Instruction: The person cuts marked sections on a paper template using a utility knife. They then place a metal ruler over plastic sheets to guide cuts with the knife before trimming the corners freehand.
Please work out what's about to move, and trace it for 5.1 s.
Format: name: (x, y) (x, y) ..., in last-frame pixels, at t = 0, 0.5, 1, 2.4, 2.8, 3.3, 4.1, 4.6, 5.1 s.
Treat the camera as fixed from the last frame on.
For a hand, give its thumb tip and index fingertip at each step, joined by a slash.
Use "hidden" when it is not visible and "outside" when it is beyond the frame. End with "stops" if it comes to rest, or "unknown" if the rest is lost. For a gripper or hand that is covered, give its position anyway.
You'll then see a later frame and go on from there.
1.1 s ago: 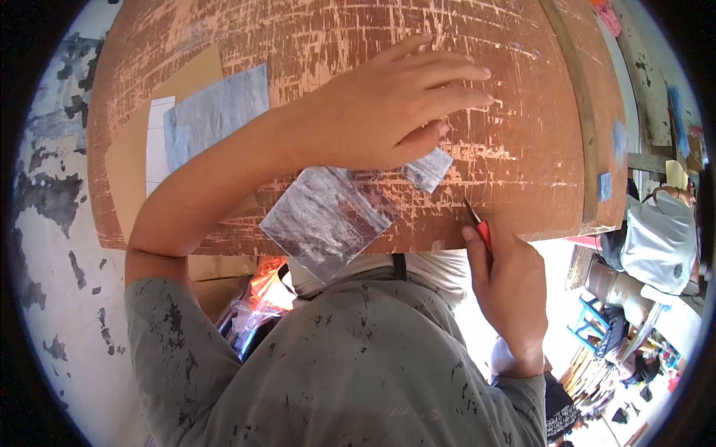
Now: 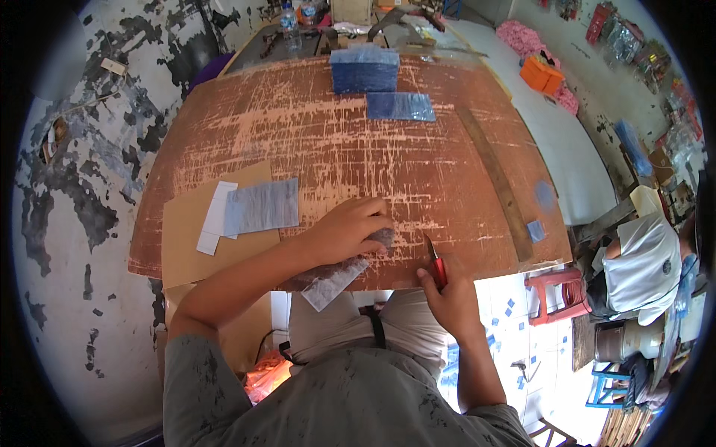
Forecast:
red utility knife: (437, 265) (426, 291) (450, 307) (452, 247) (453, 244) (453, 242) (453, 244) (397, 274) (423, 241)
notched translucent plastic sheet: (336, 278) (336, 278) (336, 278) (338, 255) (352, 256) (352, 251) (331, 236) (346, 254) (346, 255)
small square plastic offcut: (381, 238) (391, 300) (407, 321) hidden hidden hidden hidden hidden hidden
left hand: (383, 250)/(387, 230) (395, 319)/(398, 284) (385, 338)/(385, 312) (330, 313)/(319, 273) (343, 314)/(334, 275) (351, 308)/(343, 273) (300, 268)/(302, 247) (332, 301)/(337, 291) (328, 302)/(332, 290)
right hand: (421, 271)/(433, 267) (398, 309)/(405, 293) (423, 322)/(430, 310) (444, 252)/(436, 250) (447, 250)/(437, 249) (446, 249)/(436, 249) (446, 251)/(436, 249) (399, 279)/(401, 269) (410, 254)/(418, 247)

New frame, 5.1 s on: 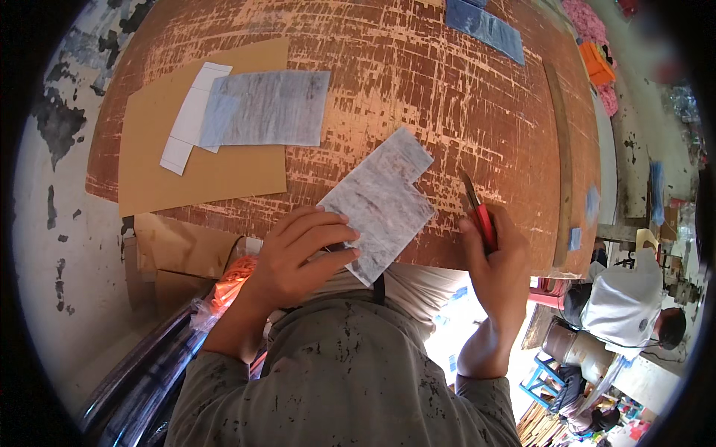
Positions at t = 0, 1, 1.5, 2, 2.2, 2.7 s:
red utility knife: (481, 215) (472, 235) (439, 252) (439, 245) (439, 252) (408, 249)
notched translucent plastic sheet: (379, 203) (386, 192) (384, 189) (382, 193) (372, 205) (377, 209)
left hand: (341, 264)/(351, 252) (350, 243)/(357, 227) (361, 240)/(374, 184) (372, 201)/(395, 153) (403, 184)/(435, 148) (416, 174)/(448, 133)
right hand: (462, 225)/(470, 217) (461, 244)/(463, 232) (429, 263)/(432, 259) (429, 255)/(438, 260) (429, 261)/(436, 261) (404, 259)/(414, 251)

